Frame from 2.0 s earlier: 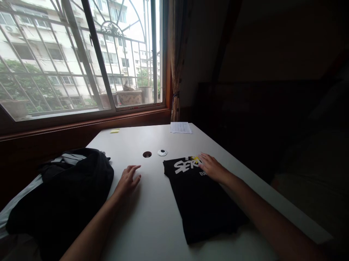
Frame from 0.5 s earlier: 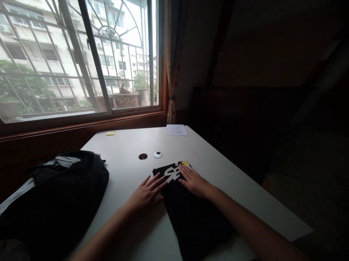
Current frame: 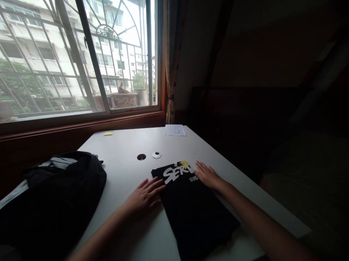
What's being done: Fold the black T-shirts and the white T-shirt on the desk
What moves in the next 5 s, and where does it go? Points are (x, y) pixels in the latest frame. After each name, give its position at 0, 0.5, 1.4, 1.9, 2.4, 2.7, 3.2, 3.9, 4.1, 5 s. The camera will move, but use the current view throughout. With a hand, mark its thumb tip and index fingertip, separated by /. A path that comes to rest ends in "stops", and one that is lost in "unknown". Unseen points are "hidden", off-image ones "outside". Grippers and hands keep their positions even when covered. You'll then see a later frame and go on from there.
left hand: (160, 201)/(167, 186) (159, 200)/(166, 185) (156, 195)/(164, 184) (156, 196)/(165, 184) (154, 195)/(165, 187) (155, 196)/(164, 186) (152, 195)/(161, 183) (151, 194)/(161, 184) (151, 194)/(161, 184) (149, 190)/(155, 176)
right hand: (194, 169)/(195, 162) (175, 196)/(172, 180) (179, 228)/(170, 198) (209, 203)/(207, 186) (195, 214)/(190, 190) unknown

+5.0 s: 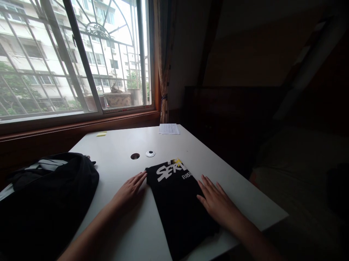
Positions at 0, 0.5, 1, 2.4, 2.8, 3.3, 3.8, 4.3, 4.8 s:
black T-shirt with white and yellow print: (182, 202) (181, 200) (192, 192) (220, 182) (222, 179) stops
left hand: (142, 188)/(148, 174) (124, 181)/(126, 169) (126, 182)/(127, 170) (128, 181)/(130, 172) stops
right hand: (196, 195)/(196, 181) (142, 212)/(143, 190) (160, 192)/(159, 179) (191, 182)/(190, 173) (195, 178)/(193, 170) (196, 183)/(192, 173) (199, 194)/(195, 179) (205, 201)/(200, 184) (188, 196)/(183, 179)

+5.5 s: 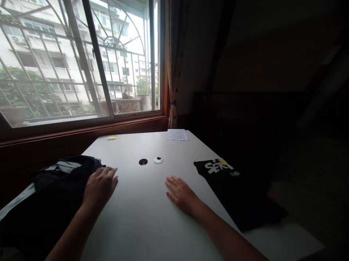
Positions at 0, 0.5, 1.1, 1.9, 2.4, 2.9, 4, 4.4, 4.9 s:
black Nike T-shirt: (55, 207) (66, 203) (119, 204) (157, 207) (166, 208) (162, 215) (149, 219) (148, 215) (151, 215)
left hand: (116, 177)/(117, 170) (86, 176)/(83, 176) (165, 235)/(178, 212) unknown
right hand: (168, 193)/(165, 182) (168, 193)/(164, 183) (170, 189)/(164, 180) (203, 167)/(199, 165) (188, 176)/(184, 170) (176, 191)/(170, 188) (175, 200)/(168, 186) (192, 169)/(190, 164) (190, 181)/(183, 171)

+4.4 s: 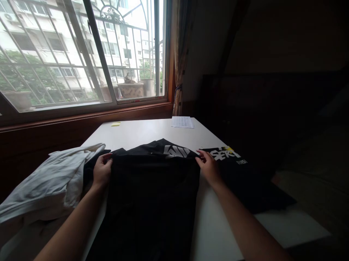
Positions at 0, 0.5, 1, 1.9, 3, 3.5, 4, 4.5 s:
black Nike T-shirt: (153, 196) (155, 196) (168, 193) (165, 194) (201, 168) (176, 196) (171, 196) (166, 203)
left hand: (115, 158)/(112, 154) (122, 163)/(119, 155) (126, 165)/(130, 161) (138, 172)/(144, 168) (154, 189)/(162, 185) (149, 180)/(154, 176) (135, 168)/(136, 164) (144, 172)/(147, 171)
right hand: (197, 155)/(196, 150) (194, 166)/(188, 157) (193, 164)/(193, 154) (179, 177)/(174, 173) (214, 163)/(215, 164) (183, 190)/(183, 194) (184, 189)/(179, 180) (181, 199)/(179, 201)

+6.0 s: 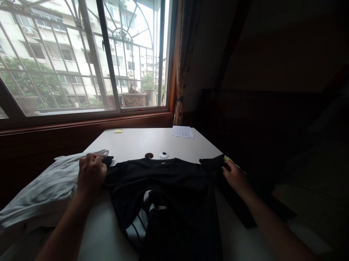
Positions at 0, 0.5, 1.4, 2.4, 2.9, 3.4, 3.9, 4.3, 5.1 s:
black Nike T-shirt: (166, 203) (167, 203) (169, 202) (168, 201) (168, 201) (168, 201) (173, 197) (174, 200) (171, 209)
left hand: (102, 163)/(105, 156) (127, 170)/(132, 166) (139, 177)/(143, 172) (143, 182)/(144, 171) (141, 183)/(142, 171) (141, 184)/(143, 173) (137, 173)/(137, 174) (147, 212)/(152, 211) (99, 242)/(103, 254)
right hand: (222, 167)/(219, 163) (221, 170)/(222, 168) (218, 176)/(221, 167) (217, 176)/(216, 170) (216, 177)/(213, 173) (218, 172)/(215, 165) (198, 168)/(195, 163) (211, 249)/(204, 233) (238, 236)/(240, 240)

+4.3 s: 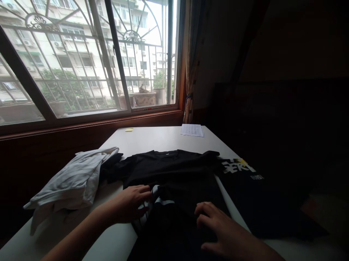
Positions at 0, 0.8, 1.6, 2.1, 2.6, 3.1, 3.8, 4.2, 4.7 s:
black Nike T-shirt: (176, 199) (170, 207) (171, 210) (172, 202) (176, 195) stops
left hand: (146, 207)/(151, 206) (103, 227)/(106, 237) (128, 255)/(139, 244) (152, 188)/(153, 175) (152, 175)/(151, 166) unknown
right hand: (209, 252)/(202, 235) (239, 244)/(241, 248) (223, 241)/(218, 240) (218, 164)/(221, 157) (226, 160)/(227, 156) (222, 162)/(225, 161) (236, 173)/(233, 169) (229, 167)/(229, 161) (225, 161)/(226, 161)

